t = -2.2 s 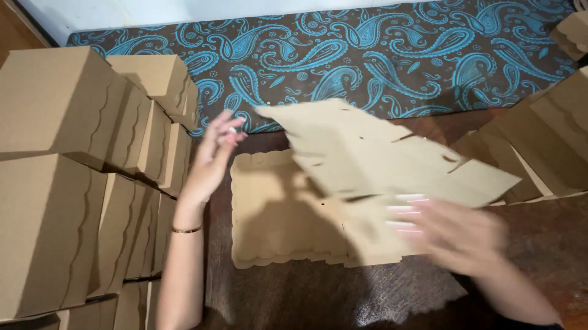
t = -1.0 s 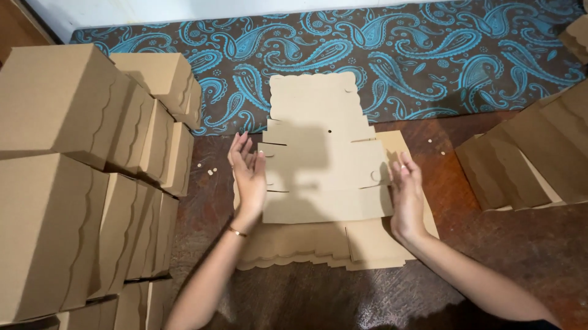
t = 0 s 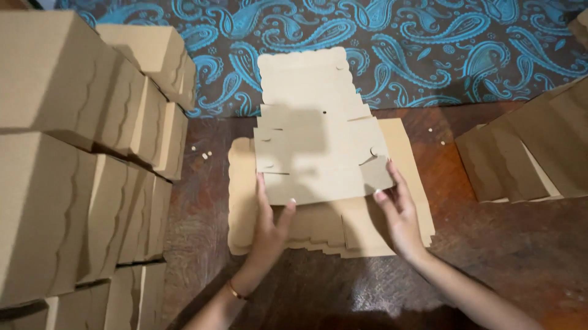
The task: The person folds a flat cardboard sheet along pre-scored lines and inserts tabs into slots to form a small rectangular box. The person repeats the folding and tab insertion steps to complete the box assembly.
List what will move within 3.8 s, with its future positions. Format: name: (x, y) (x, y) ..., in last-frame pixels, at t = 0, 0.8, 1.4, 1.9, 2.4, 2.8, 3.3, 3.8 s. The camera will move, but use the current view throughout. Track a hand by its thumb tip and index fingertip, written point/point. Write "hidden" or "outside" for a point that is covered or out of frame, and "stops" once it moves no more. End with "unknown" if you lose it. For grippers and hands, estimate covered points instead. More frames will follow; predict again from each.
die-cut cardboard box sheet: (318, 132) (316, 126) (315, 128) (316, 130) (316, 129) (316, 130) (316, 132) (315, 174)
left hand: (293, 200)/(257, 174) (327, 242)/(310, 196) (324, 237)/(308, 193) (325, 236)/(307, 190) (324, 233)/(308, 189) (319, 228)/(305, 188) (263, 164)/(245, 147) (312, 243)/(283, 197)
right hand: (378, 193)/(391, 162) (333, 232)/(339, 187) (335, 223)/(343, 179) (334, 229)/(343, 184) (335, 228)/(345, 183) (341, 224)/(346, 185) (404, 155)/(393, 142) (371, 233)/(377, 195)

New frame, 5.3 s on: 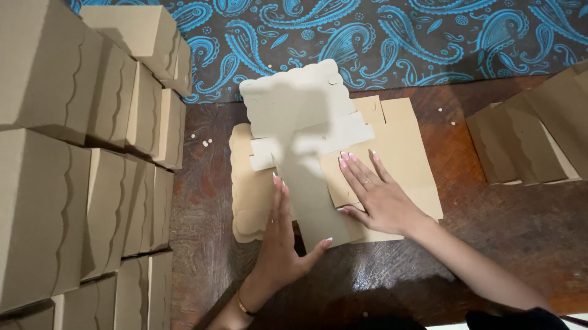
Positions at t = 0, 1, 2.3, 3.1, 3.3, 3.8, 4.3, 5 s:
left hand: (329, 240)/(284, 187) (355, 259)/(317, 188) (350, 242)/(309, 177) (349, 242)/(308, 178) (340, 219)/(297, 171) (304, 174)/(260, 140) (337, 185)/(301, 144) (337, 190)/(305, 148)
right hand: (339, 211)/(339, 163) (335, 230)/(343, 175) (358, 169)/(357, 134) (318, 182)/(336, 138) (319, 183)/(335, 138) (319, 180)/(334, 137) (324, 179)/(335, 137) (323, 177)/(334, 137)

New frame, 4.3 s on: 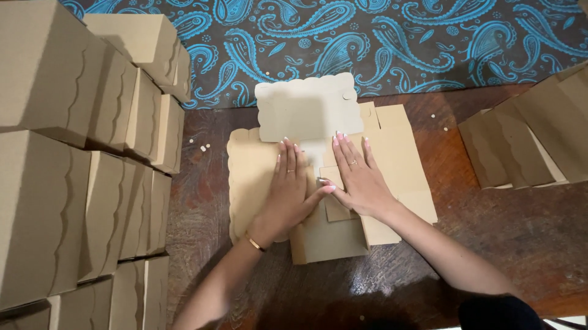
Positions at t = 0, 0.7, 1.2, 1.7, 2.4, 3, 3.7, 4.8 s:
left hand: (335, 189)/(299, 148) (335, 194)/(303, 152) (337, 198)/(313, 150) (337, 197)/(325, 154) (337, 197)/(324, 156) (337, 196)/(325, 154) (288, 140)/(245, 118) (330, 138)/(293, 106)
right hand: (322, 183)/(332, 142) (321, 181)/(332, 142) (332, 165)/(347, 129) (358, 126)/(355, 105) (309, 130)/(319, 100) (337, 123)/(339, 101) (314, 168)/(328, 135) (315, 170)/(328, 137)

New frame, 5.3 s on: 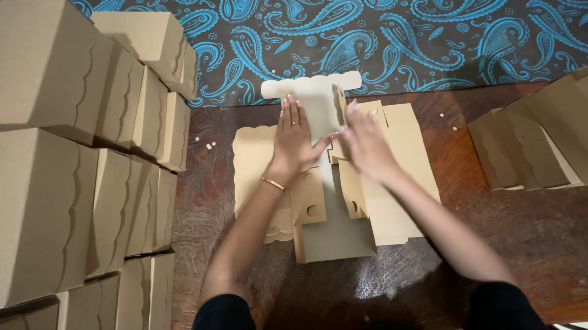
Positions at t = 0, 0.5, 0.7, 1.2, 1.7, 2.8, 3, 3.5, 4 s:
left hand: (336, 138)/(299, 105) (335, 137)/(300, 105) (334, 137)/(299, 104) (329, 135)/(298, 105) (289, 93)/(255, 90) (332, 113)/(293, 87) (331, 113)/(294, 87) (290, 98)/(280, 90) (276, 95)/(264, 83)
right hand: (340, 128)/(346, 111) (351, 81)/(349, 70) (334, 88)/(330, 77) (326, 102)/(329, 84) (327, 103)/(328, 83) (327, 106)/(329, 83) (326, 107)/(331, 80) (351, 96)/(348, 82) (344, 77)/(350, 75)

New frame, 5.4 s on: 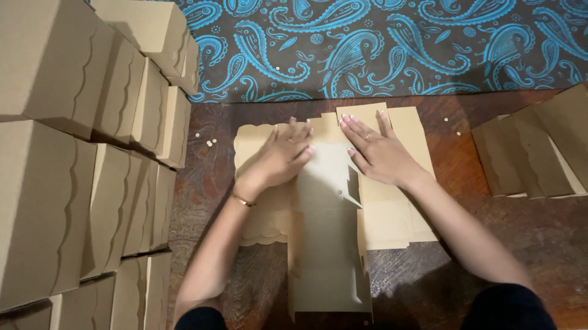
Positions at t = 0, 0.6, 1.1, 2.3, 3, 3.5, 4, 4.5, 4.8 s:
die-cut cardboard box sheet: (326, 209) (326, 216) (328, 216) (332, 198) (337, 194) (333, 200) (336, 209) (326, 209) (328, 207)
left hand: (312, 149)/(313, 136) (323, 153)/(326, 134) (316, 200)/(315, 169) (350, 258)/(348, 190) (359, 227)/(347, 187) (268, 201)/(275, 184) (314, 221)/(334, 170) (334, 214)/(326, 178) (329, 215)/(327, 167)
right hand: (349, 152)/(341, 127) (345, 147)/(341, 111) (357, 192)/(334, 156) (338, 109)/(336, 111) (351, 185)/(333, 157) (374, 201)/(349, 164) (382, 204)/(354, 169) (391, 179)/(371, 153) (339, 200)/(335, 162)

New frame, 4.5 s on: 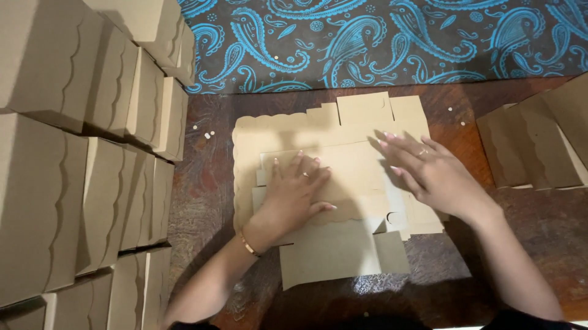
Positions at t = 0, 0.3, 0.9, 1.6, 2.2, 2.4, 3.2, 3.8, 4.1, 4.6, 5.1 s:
die-cut cardboard box sheet: (327, 204) (329, 201) (331, 202) (327, 212) (330, 220) (330, 218) (330, 218) (333, 245) (330, 233) (323, 206) (333, 201)
left hand: (335, 208)/(327, 172) (330, 209)/(328, 160) (336, 208)/(324, 154) (321, 214)/(317, 176) (323, 222)/(311, 181) (325, 221)/(312, 179) (327, 225)/(306, 170) (336, 311)/(334, 238) (321, 328)/(340, 302) (351, 311)/(336, 233) (347, 233)/(358, 208)
right hand: (393, 172)/(373, 146) (340, 194)/(336, 156) (340, 193)/(343, 149) (344, 201)/(348, 161) (345, 213)/(348, 170) (342, 213)/(346, 170) (338, 213)/(346, 162) (358, 230)/(353, 187) (365, 250)/(358, 204) (374, 146)/(359, 140) (399, 220)/(374, 205)

